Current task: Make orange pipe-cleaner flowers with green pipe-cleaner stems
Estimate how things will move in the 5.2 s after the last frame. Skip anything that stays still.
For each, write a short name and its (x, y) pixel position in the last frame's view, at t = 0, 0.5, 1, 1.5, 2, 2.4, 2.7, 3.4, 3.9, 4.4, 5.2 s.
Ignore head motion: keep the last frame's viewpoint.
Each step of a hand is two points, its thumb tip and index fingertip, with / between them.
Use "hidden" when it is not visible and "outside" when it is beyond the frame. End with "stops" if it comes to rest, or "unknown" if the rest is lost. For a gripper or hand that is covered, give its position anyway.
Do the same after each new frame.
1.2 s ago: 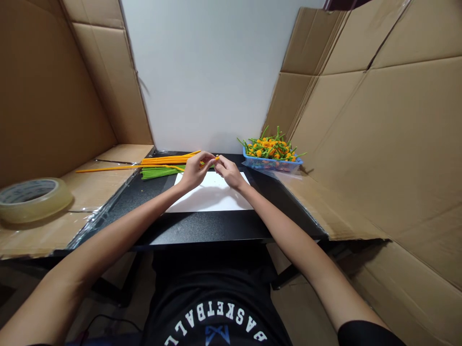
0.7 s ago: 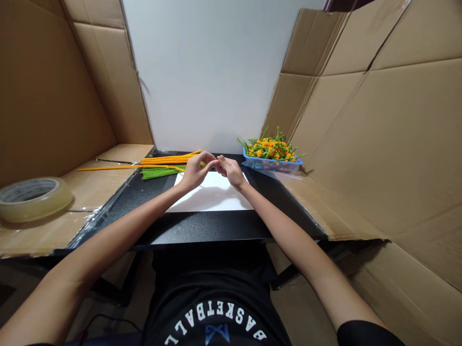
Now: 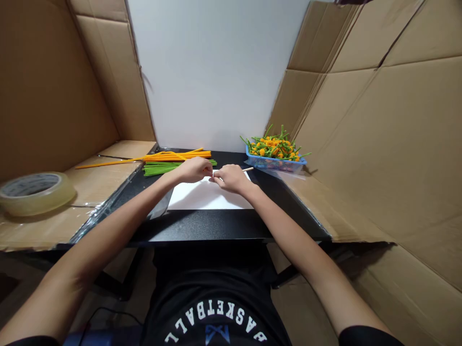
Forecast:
orange pipe cleaner: (137, 160) (166, 214) (162, 227) (163, 234) (163, 232) (162, 230) (160, 228) (160, 226) (160, 229) (160, 225) (158, 215)
left hand: (210, 173)/(210, 177) (213, 172)/(218, 166) (215, 164)/(213, 166) (212, 165)/(213, 169) (212, 166)/(214, 166) (214, 167)/(212, 171) (215, 166)/(212, 173) (216, 168)/(220, 168) (219, 170)/(219, 171) (216, 169)/(216, 173) (217, 164)/(208, 169)
right hand: (211, 179)/(215, 180) (220, 165)/(220, 167) (218, 165)/(214, 170) (212, 169)/(213, 173) (212, 170)/(218, 176) (215, 172)/(218, 178) (214, 172)/(217, 174) (218, 168)/(223, 176) (218, 171)/(222, 179) (216, 172)/(221, 176) (216, 169)/(218, 170)

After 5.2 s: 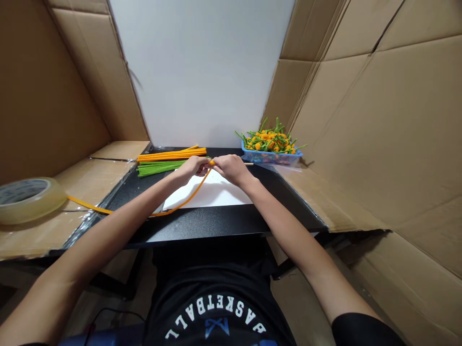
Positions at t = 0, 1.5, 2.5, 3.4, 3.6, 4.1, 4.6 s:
orange pipe cleaner: (154, 215) (137, 187) (138, 176) (148, 175) stops

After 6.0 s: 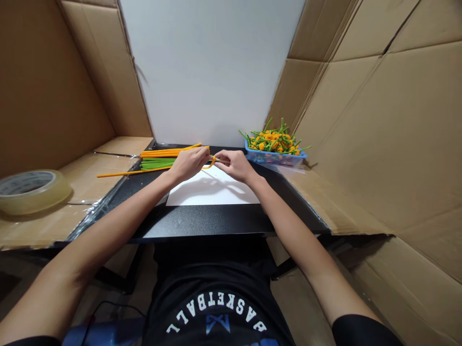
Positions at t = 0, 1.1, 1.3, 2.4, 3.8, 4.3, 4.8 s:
orange pipe cleaner: (155, 169) (155, 169) (157, 169) (160, 170) (166, 167) stops
left hand: (211, 157)/(207, 159) (216, 155)/(209, 168) (218, 154)/(207, 170) (217, 157)/(208, 169) (217, 153)/(207, 160) (215, 159)/(211, 162) (215, 151)/(208, 167)
right hand: (215, 163)/(213, 160) (218, 163)/(219, 167) (217, 164)/(219, 167) (218, 165)/(222, 170) (220, 158)/(217, 159) (217, 161)/(219, 166) (218, 161)/(217, 164)

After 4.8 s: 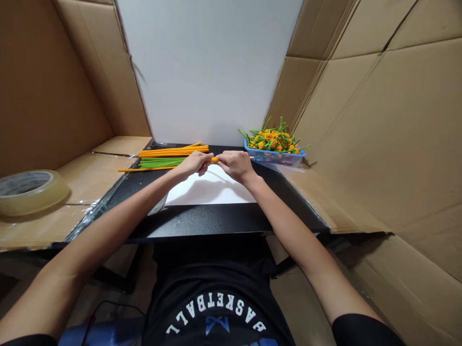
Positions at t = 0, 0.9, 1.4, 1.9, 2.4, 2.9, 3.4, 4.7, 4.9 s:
left hand: (214, 150)/(207, 167) (217, 154)/(209, 167) (215, 152)/(207, 169) (215, 159)/(212, 163) (218, 161)/(215, 161) (217, 160)/(215, 161) (219, 160)/(215, 156) (212, 162)/(217, 161) (214, 160)/(215, 160)

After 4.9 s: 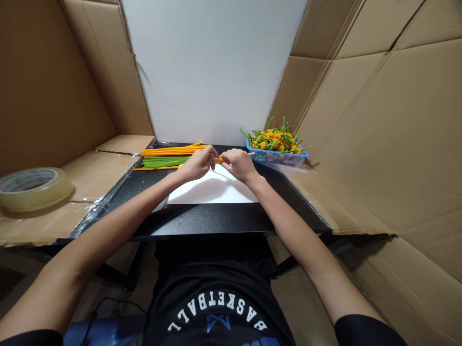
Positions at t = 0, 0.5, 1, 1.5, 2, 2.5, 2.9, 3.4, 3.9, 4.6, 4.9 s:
orange pipe cleaner: (175, 167) (215, 160) (207, 173) (218, 159) (219, 157) (217, 162) (217, 163) (217, 162) (219, 161) stops
left hand: (216, 159)/(217, 159) (215, 152)/(213, 157) (212, 158)/(215, 160) (218, 157)/(214, 165) (219, 157)/(216, 159) (217, 159)/(212, 169) (220, 163)/(218, 160) (219, 159)/(212, 154) (218, 164)/(215, 164) (222, 155)/(210, 167) (219, 159)/(215, 160)

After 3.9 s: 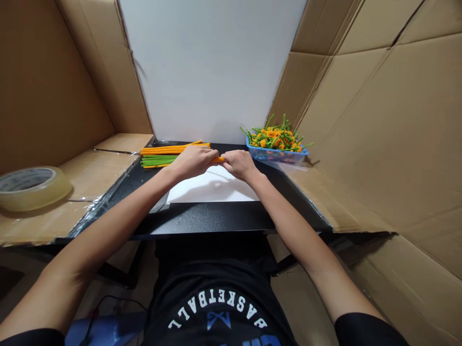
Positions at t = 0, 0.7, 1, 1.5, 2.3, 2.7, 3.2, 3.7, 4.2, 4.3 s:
orange pipe cleaner: (219, 160) (220, 158) (220, 157) (217, 157) (217, 157) (219, 155) (219, 157) (219, 159) (221, 151) (219, 149)
left hand: (217, 162)/(214, 162) (222, 153)/(210, 166) (218, 158)/(214, 158) (217, 153)/(208, 164) (216, 152)/(207, 162) (219, 157)/(215, 157) (219, 155)/(210, 163) (221, 158)/(211, 165) (224, 149)/(218, 160) (224, 147)/(218, 158)
right hand: (218, 161)/(222, 165) (219, 158)/(222, 163) (219, 158)/(224, 163) (218, 158)/(220, 160) (216, 158)/(221, 161) (219, 157)/(223, 161) (217, 159)/(222, 162) (218, 161)/(222, 165) (222, 150)/(222, 147) (222, 151)/(221, 152)

